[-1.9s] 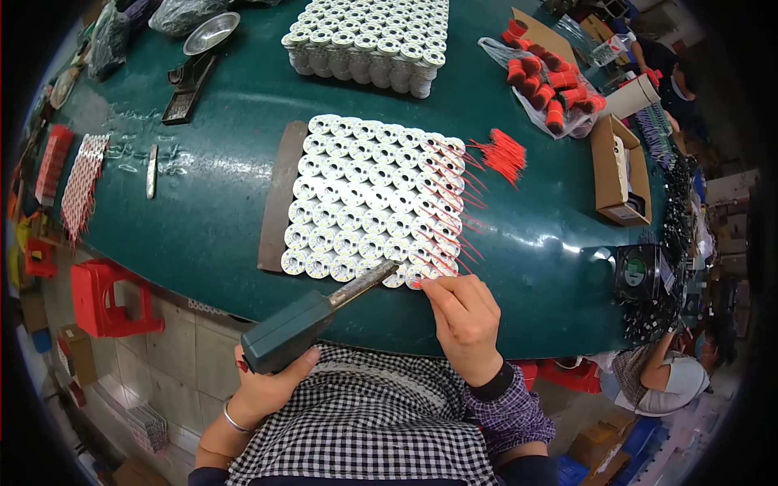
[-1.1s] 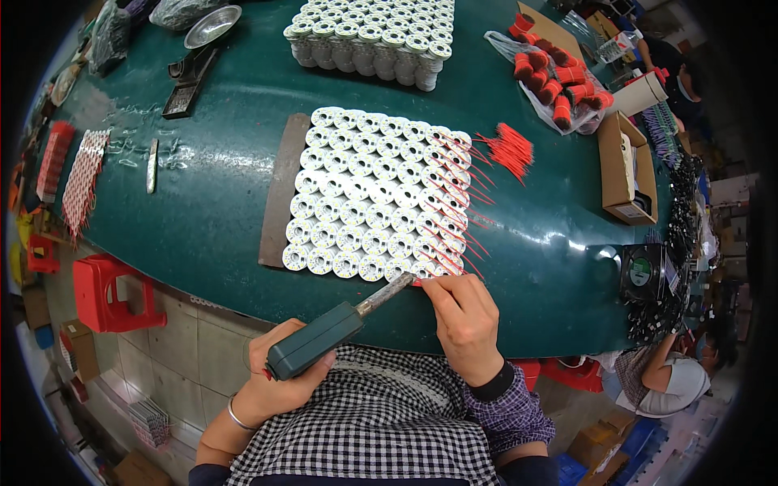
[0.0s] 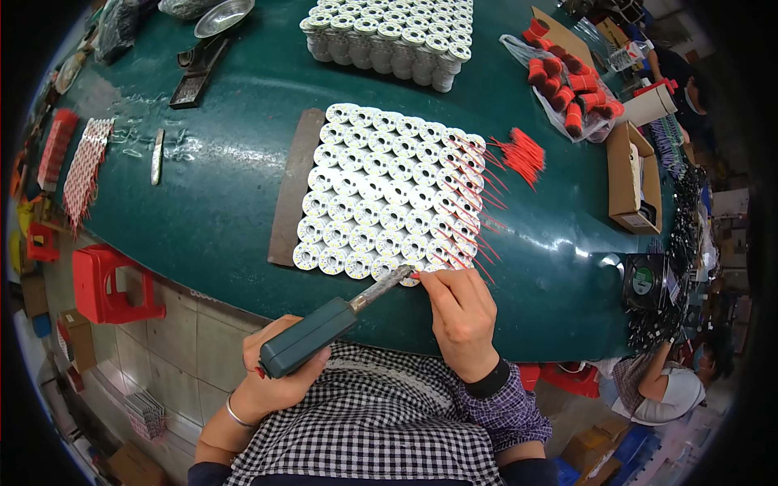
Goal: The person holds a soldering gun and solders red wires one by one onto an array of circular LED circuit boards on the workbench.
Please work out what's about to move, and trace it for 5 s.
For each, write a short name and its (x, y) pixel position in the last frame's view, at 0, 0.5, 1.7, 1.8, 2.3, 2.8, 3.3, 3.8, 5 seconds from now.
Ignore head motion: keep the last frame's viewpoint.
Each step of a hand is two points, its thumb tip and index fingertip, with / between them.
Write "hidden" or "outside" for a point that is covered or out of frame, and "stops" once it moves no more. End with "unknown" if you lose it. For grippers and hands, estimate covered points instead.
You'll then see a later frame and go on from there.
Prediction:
dark green soldering gun: (322, 328) (311, 331) (313, 335) (306, 336) (307, 328) (313, 314) (322, 313) (312, 311) (319, 306)
small bunch of red wires: (417, 276) (417, 274) (408, 281) (408, 281) (415, 272) (414, 257) (413, 258) (422, 252) (423, 250)
left hand: (326, 352)/(320, 332) (317, 358)/(310, 340) (318, 358)/(311, 343) (315, 359)/(306, 344) (316, 352)/(307, 330) (317, 341)/(312, 320) (322, 341)/(317, 323) (319, 339)/(313, 317) (322, 332)/(317, 316)
right hand: (433, 294)/(428, 274) (433, 294)/(428, 274) (425, 293)/(418, 283) (427, 299)/(418, 283) (431, 286)/(425, 271) (430, 272)/(425, 257) (430, 271)/(424, 259) (435, 266)/(434, 252) (436, 267)/(433, 253)

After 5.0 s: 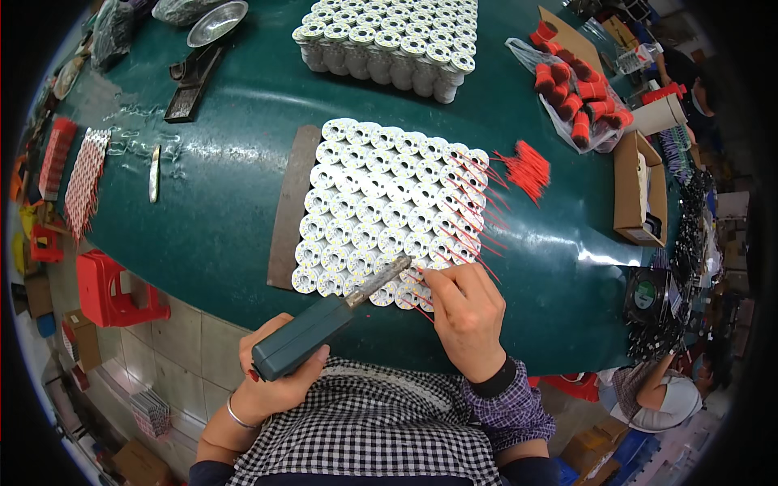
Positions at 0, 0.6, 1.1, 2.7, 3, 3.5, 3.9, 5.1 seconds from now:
dark green soldering gun: (319, 326) (319, 311) (324, 311) (333, 301) (339, 300) (313, 300) (302, 287) (296, 280)
small bunch of red wires: (422, 270) (417, 256) (417, 253) (431, 237) (432, 239) hidden hidden hidden
left hand: (322, 351)/(316, 336) (322, 340)/(317, 318) (326, 337)/(321, 319) (335, 330)/(328, 307) (338, 331)/(333, 310) (323, 331)/(313, 305) (314, 322)/(300, 296) (309, 315)/(296, 288)
right hand: (435, 287)/(432, 274) (433, 269)/(429, 257) (431, 267)/(427, 257) (436, 254)/(442, 231) (434, 253)/(442, 233) (438, 250)/(445, 236) (525, 197)/(530, 195) (531, 208)/(529, 201)

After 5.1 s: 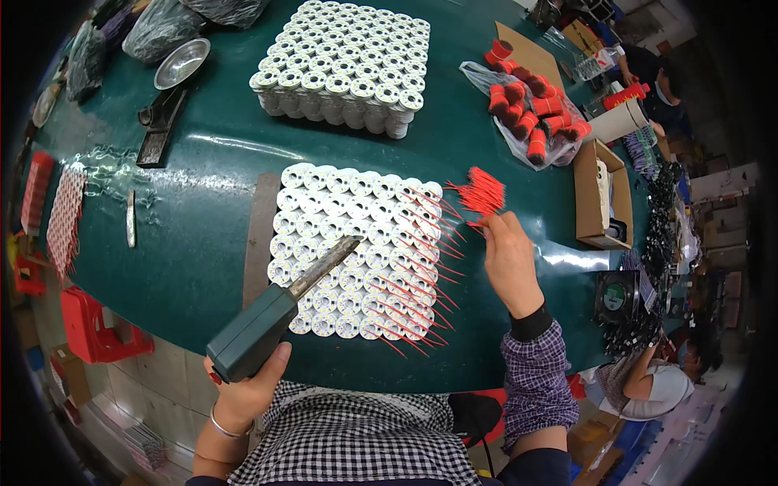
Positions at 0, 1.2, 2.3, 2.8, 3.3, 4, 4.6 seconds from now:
dark green soldering gun: (269, 318) (236, 251) (325, 234) (322, 235) (326, 235) (315, 234) (326, 235)
small bunch of red wires: (478, 224) (450, 190) (394, 196) stops
left hand: (283, 349)/(270, 326) (257, 307)/(227, 250) (326, 266)/(317, 253) (326, 266)/(316, 253) (325, 265)/(316, 255) (316, 265)/(310, 244) (326, 265)/(316, 255)
right hand: (488, 230)/(486, 223) (469, 203)/(464, 195) (412, 210)/(403, 191) stops

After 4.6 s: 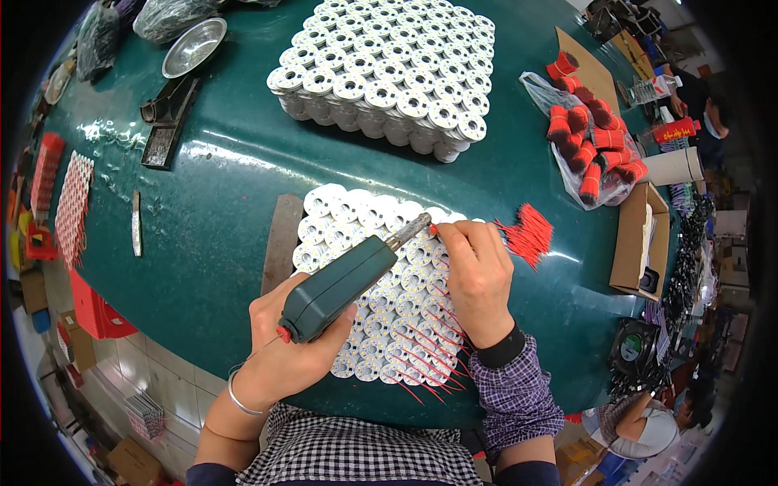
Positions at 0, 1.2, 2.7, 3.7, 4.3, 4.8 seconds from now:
dark green soldering gun: (353, 277) (338, 284) (334, 302) (329, 306) stops
small bunch of red wires: (434, 228) (422, 235) (428, 253) (428, 253) (424, 260) (424, 260)
left hand: (350, 312)/(340, 300) (339, 321)/(330, 300) (334, 335)/(326, 320) (332, 337)/(329, 321) (327, 342)/(320, 328) (329, 343)/(323, 329)
right hand: (449, 249)/(445, 224) (440, 254)/(436, 231) (446, 272)/(442, 250) (445, 272)/(442, 251) (441, 277)/(438, 258) (440, 279)/(437, 258)

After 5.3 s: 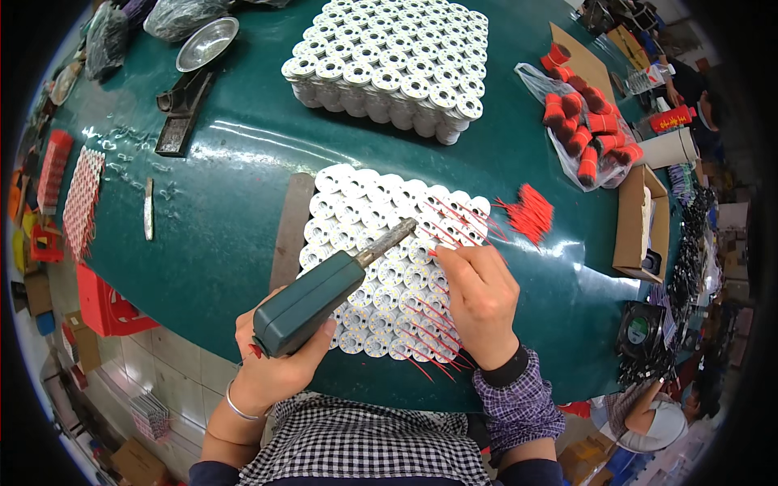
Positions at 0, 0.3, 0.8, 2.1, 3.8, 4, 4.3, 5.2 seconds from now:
dark green soldering gun: (325, 292) (336, 296) (344, 301) (332, 309) (338, 325) (338, 325) (334, 325) (340, 322)
small bunch of red wires: (433, 253) (430, 252) (429, 252) (416, 260) (425, 277) stops
left hand: (329, 323)/(321, 297) (337, 329)/(332, 306) (342, 331)/(335, 319) (331, 335)/(326, 322) (334, 351)/(329, 339) (333, 351)/(328, 343) (332, 351)/(329, 337) (335, 347)/(331, 338)
right hand: (452, 271)/(445, 252) (448, 270)/(444, 251) (448, 271)/(442, 250) (436, 277)/(429, 258) (441, 296)/(436, 280) stops

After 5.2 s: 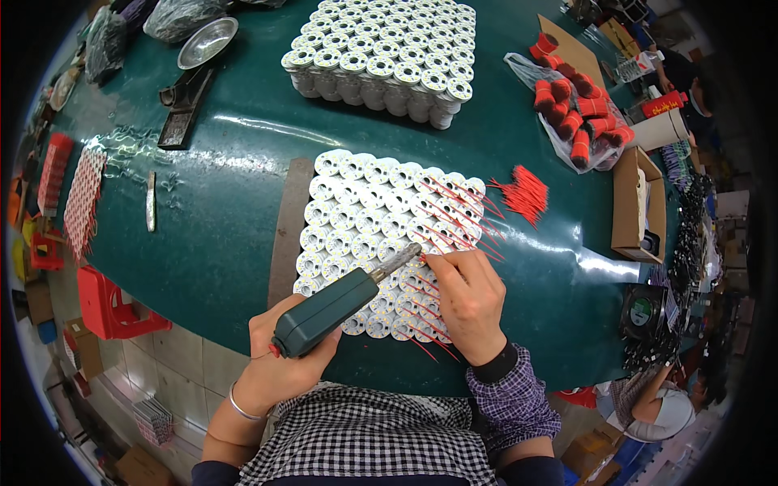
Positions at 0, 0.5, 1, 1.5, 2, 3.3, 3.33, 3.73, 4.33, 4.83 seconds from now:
dark green soldering gun: (340, 303) (338, 303) (301, 289) (324, 311) (319, 310) (317, 310) (318, 310) (325, 311) (313, 282) (346, 275)
small bunch of red wires: (423, 258) (423, 257) (421, 263) (412, 262) (417, 261) (414, 260) (414, 260) (413, 261) (412, 284) (382, 338)
left hand: (336, 329)/(332, 318) (334, 329)/(330, 319) (314, 341)/(303, 301) (327, 340)/(321, 323) (324, 339)/(318, 322) (321, 337)/(317, 323) (320, 337)/(316, 321) (324, 340)/(320, 324) (332, 329)/(317, 294) (367, 335)/(358, 300)
right hand: (440, 275)/(434, 258) (440, 274)/(435, 257) (439, 279)/(432, 263) (432, 279)/(424, 264) (435, 275)/(424, 264) (431, 279)/(426, 262) (431, 279)/(426, 262) (432, 276)/(426, 261) (418, 294)/(420, 285) (391, 338)/(385, 332)

